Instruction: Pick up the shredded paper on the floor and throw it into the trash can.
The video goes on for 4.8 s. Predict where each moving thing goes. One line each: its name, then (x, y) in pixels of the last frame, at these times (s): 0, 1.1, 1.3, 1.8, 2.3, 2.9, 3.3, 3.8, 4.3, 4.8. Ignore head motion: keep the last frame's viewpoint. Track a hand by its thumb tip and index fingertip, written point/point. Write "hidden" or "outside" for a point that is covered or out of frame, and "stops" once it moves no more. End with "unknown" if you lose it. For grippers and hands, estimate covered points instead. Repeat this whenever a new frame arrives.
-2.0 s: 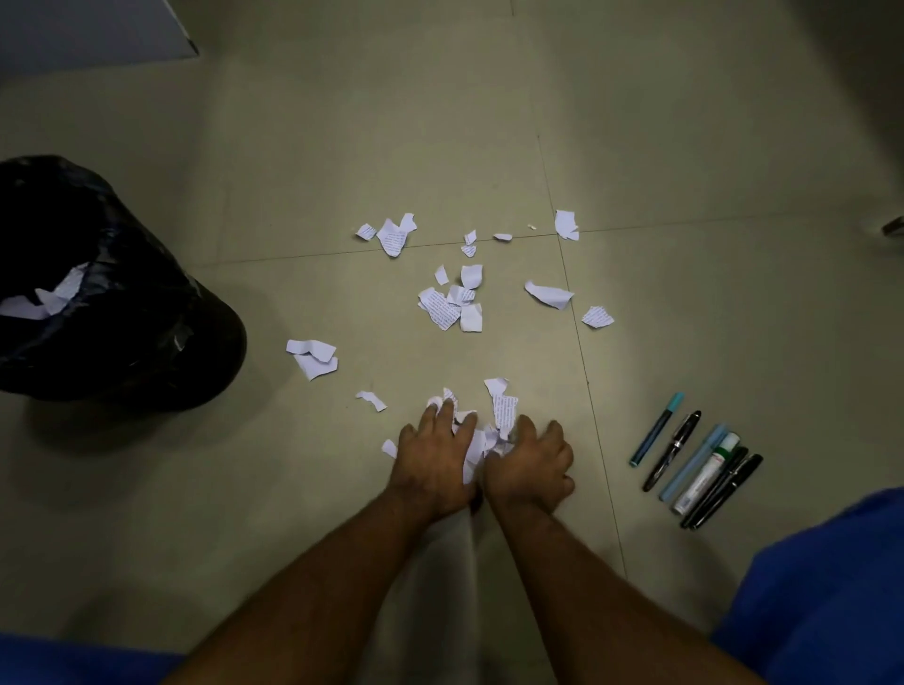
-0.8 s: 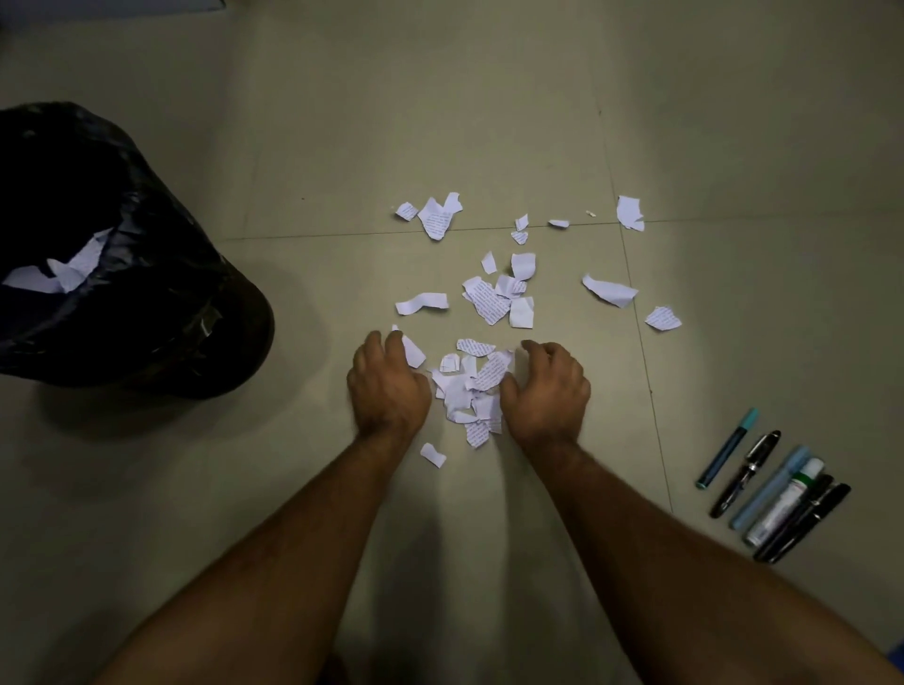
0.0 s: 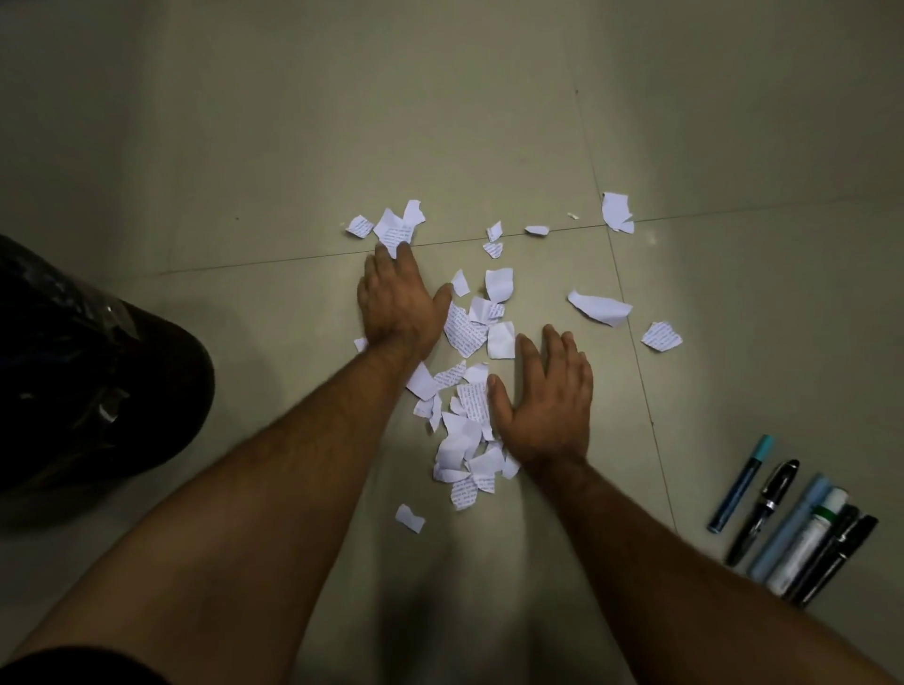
bunch of torn white paper scraps: (466, 417) (471, 422) (481, 431) (477, 350) (484, 350) (484, 342) (478, 364) (473, 387) (476, 424) (457, 441)
left hand: (445, 284)/(397, 246) (504, 303)/(494, 283) (509, 331)/(511, 323) (644, 352)/(668, 323) (582, 329)/(598, 283) (597, 291)/(587, 281) (590, 332)/(579, 306) (565, 390)/(549, 347) (477, 480)/(465, 362) (432, 477)/(446, 417)
right hand: (500, 375)/(531, 340) (497, 381)/(533, 337) (498, 383)/(536, 335) (607, 390)/(670, 366) (607, 364)/(651, 339) (605, 364)/(648, 339) (608, 363)/(652, 338) (609, 362)/(645, 339) (485, 459)/(515, 385) (452, 496)/(474, 433)

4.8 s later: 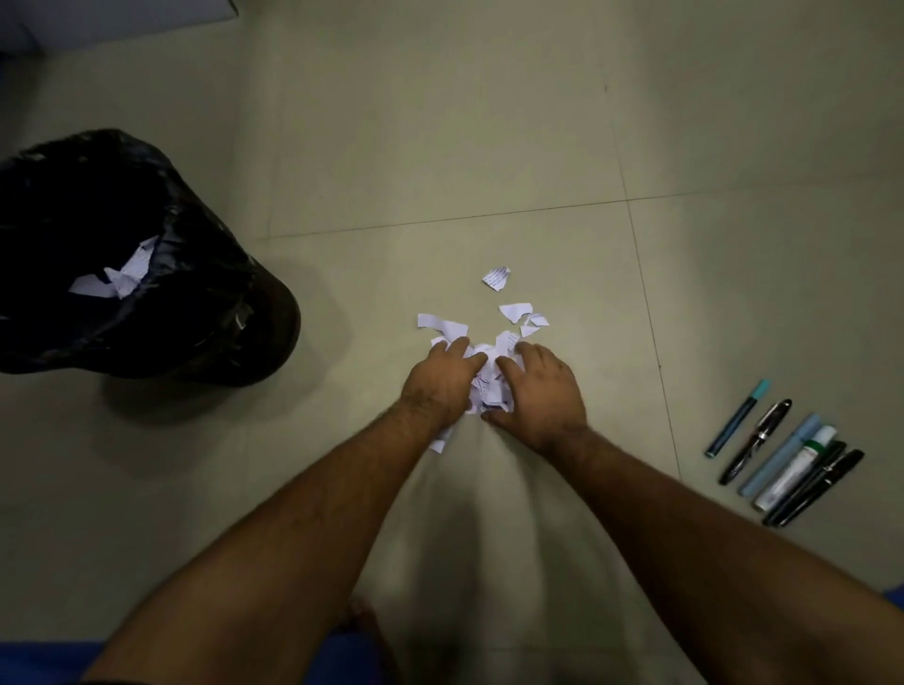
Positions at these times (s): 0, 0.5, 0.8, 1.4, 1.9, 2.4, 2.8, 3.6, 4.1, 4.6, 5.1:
bunch of torn white paper scraps: (490, 379) (484, 361) (454, 295) (38, 193) (110, 285) stops
small bunch of torn white paper scraps: hidden (477, 406) (477, 406) (477, 406) (477, 406) (477, 406) (477, 406) (496, 390) (496, 396) (497, 388) (506, 385)
left hand: (469, 401)/(482, 355) (460, 361)/(465, 360) (432, 299)/(431, 298) outside (27, 213)/(27, 191) (403, 240)/(405, 223) (475, 321)/(485, 274) (476, 456)/(470, 356) (444, 433)/(424, 395) (467, 402)/(452, 367) (516, 415)/(492, 374)
right hand: (485, 415)/(505, 368) (500, 364)/(497, 373) (471, 300)/(469, 322) (49, 191)/(71, 221) (28, 174)/(38, 162) (415, 224)/(417, 224) (506, 339)/(531, 301) (501, 445)/(547, 358) (502, 430)/(544, 395) (490, 418)/(531, 356) (514, 398)/(518, 342)

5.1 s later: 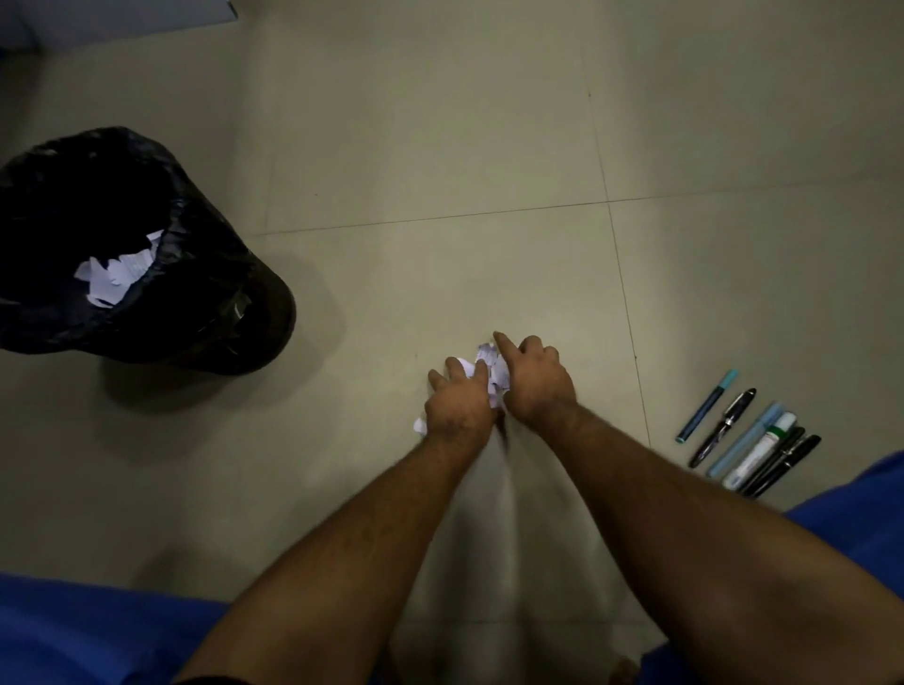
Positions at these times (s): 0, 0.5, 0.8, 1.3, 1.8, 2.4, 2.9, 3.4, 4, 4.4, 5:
small bunch of torn white paper scraps: (489, 371) (462, 384) (453, 376) (400, 274) (109, 170) hidden hidden hidden hidden hidden hidden
few tiny white paper scraps: hidden hidden (446, 416) (446, 416) (446, 416) (446, 416) (446, 416) (450, 408) (458, 408) (461, 401) (456, 401)
left hand: (499, 403)/(478, 364) (457, 392)/(452, 374) (446, 380)/(447, 380) (375, 293)/(387, 283) (68, 185)/(74, 194) (136, 183)/(138, 173) (411, 349)/(418, 331) (443, 400)/(412, 394) (447, 407)/(448, 410) stops
right hand: (498, 386)/(503, 333) (463, 382)/(466, 375) (454, 366)/(459, 384) (403, 281)/(406, 287) (92, 191)/(92, 201) (143, 169)/(132, 149) (427, 321)/(424, 311) (449, 408)/(460, 379) (471, 399)/(467, 399) (472, 400)/(479, 377) (483, 400)/(476, 399)

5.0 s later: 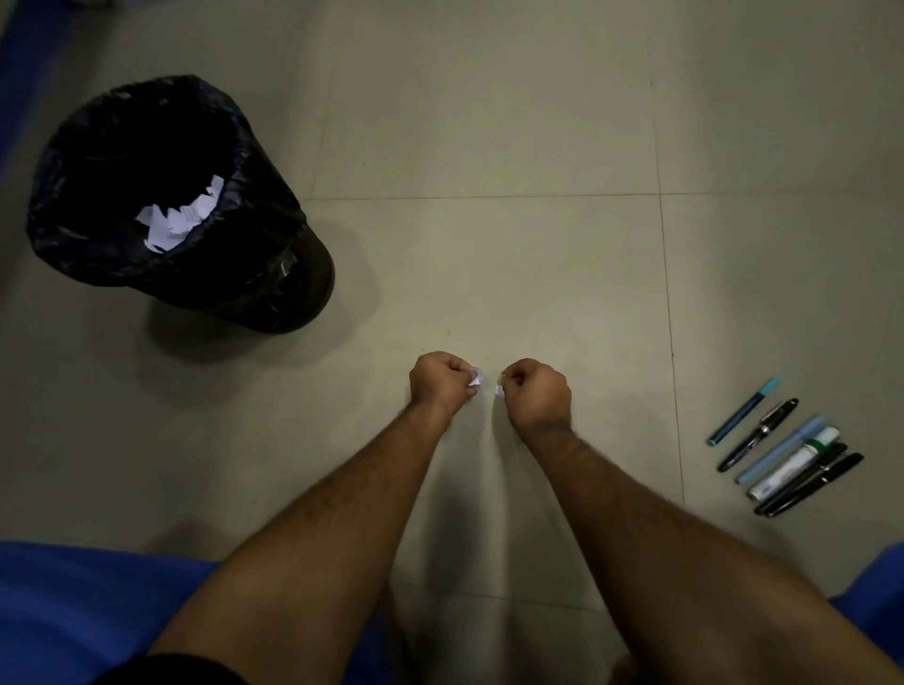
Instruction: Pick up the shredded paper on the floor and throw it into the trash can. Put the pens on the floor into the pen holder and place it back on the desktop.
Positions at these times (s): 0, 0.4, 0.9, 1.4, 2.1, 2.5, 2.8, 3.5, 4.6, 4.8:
few tiny white paper scraps: (483, 381) (481, 392) (486, 385) (401, 227) hidden hidden hidden hidden hidden hidden
left hand: (477, 379)/(476, 380) (480, 385)/(474, 391) (480, 386)/(478, 385) (394, 226)/(388, 226) (165, 195)/(188, 216) (139, 250)/(129, 229) (62, 182)/(69, 188) unknown
right hand: (513, 381)/(506, 380) (504, 396)/(504, 398) (509, 383)/(509, 385) (403, 214)/(398, 213) (194, 169)/(206, 131) (157, 187)/(163, 164) (87, 135)/(92, 128) unknown

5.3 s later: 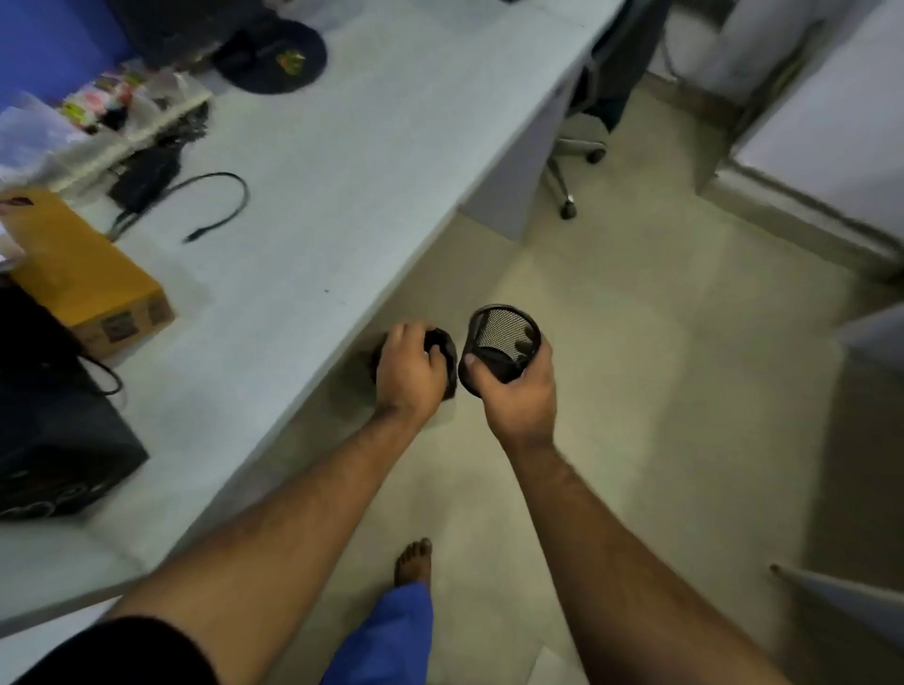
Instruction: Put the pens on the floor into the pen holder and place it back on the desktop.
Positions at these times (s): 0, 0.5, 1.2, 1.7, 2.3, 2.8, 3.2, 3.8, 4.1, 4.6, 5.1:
black mesh pen holder: (499, 347) (718, 605) (647, 625) (633, 617) (637, 614) (643, 626) (642, 636) (643, 637) (648, 647) (641, 648) (646, 640)
dark pen with teal cap: (607, 573) (607, 573) (607, 573) (613, 571) (639, 572) (639, 602) (644, 617) (647, 616) (652, 629) stops
black pen with silver trim: (604, 588) (604, 588) (604, 588) (604, 588) (604, 588) (604, 588) (607, 588) (654, 618) (655, 642) (648, 642) (652, 626)
light blue pen: hidden hidden hidden (609, 608) (609, 608) (609, 608) (609, 608) (609, 608) (609, 608) (622, 597) (655, 628)
left hand: (433, 347)/(432, 332) (633, 546)/(646, 550) (613, 585)/(612, 587) (610, 574)/(607, 565) (640, 571)/(640, 571) (639, 593)/(643, 592) (615, 590)/(612, 578) (657, 609)/(656, 609) (635, 604)/(636, 604) (616, 595)/(614, 588) (651, 623)/(651, 623)
right hand: (469, 356)/(514, 329) (677, 587)/(722, 582) (630, 609)/(657, 620) (623, 603)/(650, 613) (620, 601)/(652, 619) (624, 611)/(655, 630) (624, 618)/(658, 643) (625, 621)/(656, 644) (631, 627)/(660, 653) (625, 629)/(652, 650) (626, 623)/(656, 642)

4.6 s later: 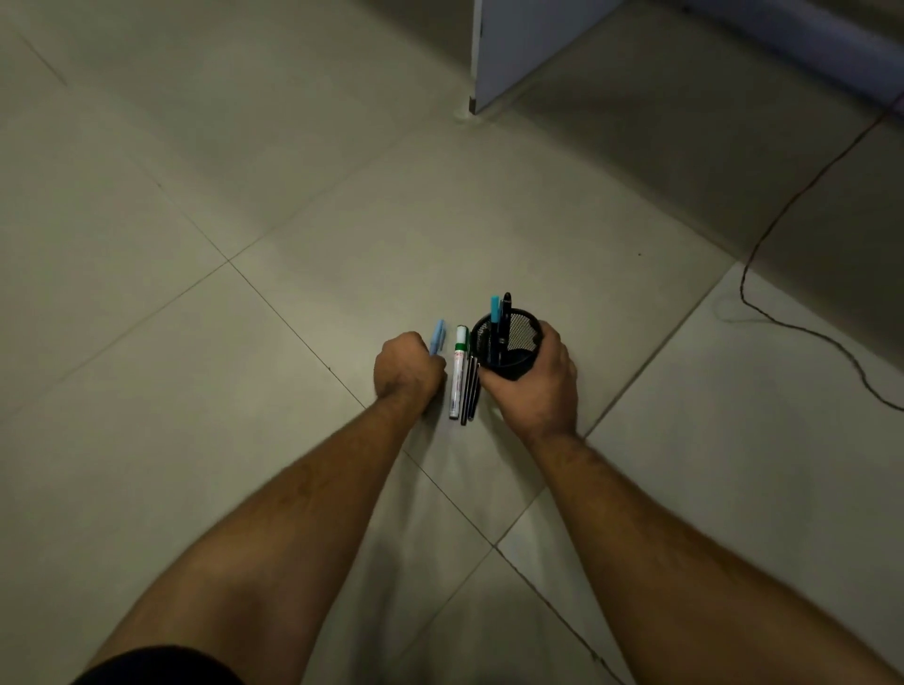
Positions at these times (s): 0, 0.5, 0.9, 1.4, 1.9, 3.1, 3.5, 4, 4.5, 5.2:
black mesh pen holder: (507, 345) (494, 328) (511, 343) (516, 353) (535, 344) (545, 347) (562, 352) (558, 345) (564, 348) (519, 342)
dark pen with teal cap: (494, 322) (492, 322) (491, 321) (495, 333) (513, 320) (511, 325) (534, 335) (532, 321) (544, 320) (497, 317)
black pen with silver trim: (506, 325) (479, 306) (501, 320) (506, 331) (521, 337) (527, 337) (546, 339) (547, 334) (555, 322) (508, 318)
light blue pen: (435, 346) (470, 300) (516, 330) (520, 339) (544, 323) (547, 330) (570, 336) (568, 328) (581, 331) (532, 328)
white marker with green band: (458, 371) (458, 366) (458, 362) (439, 326) (533, 321) (537, 330) (559, 335) (558, 327) (569, 322) (520, 315)
slim black pen: (466, 388) (466, 388) (466, 388) (466, 388) (466, 388) (466, 388) (466, 388) (466, 388) (466, 388) (446, 320)
thick black pen: (475, 393) (475, 393) (475, 393) (475, 393) (475, 393) (475, 393) (505, 360) (507, 291) (539, 331) (490, 328)
left hand: (437, 355)/(427, 355) (472, 305)/(472, 305) (464, 354)/(448, 360) (447, 335)/(438, 343) (480, 341)/(485, 342) (510, 338)/(510, 336) (516, 361)/(495, 358) (504, 290)/(500, 291) (490, 324)/(489, 310) (445, 319)/(441, 324)
right hand: (476, 364)/(527, 323) (469, 356)/(515, 310) (479, 365)/(531, 321) (485, 375)/(536, 333) (506, 367)/(553, 323) (513, 368)/(561, 331) (530, 370)/(586, 337) (527, 366)/(585, 333) (533, 365)/(590, 332) (487, 362)/(543, 326)

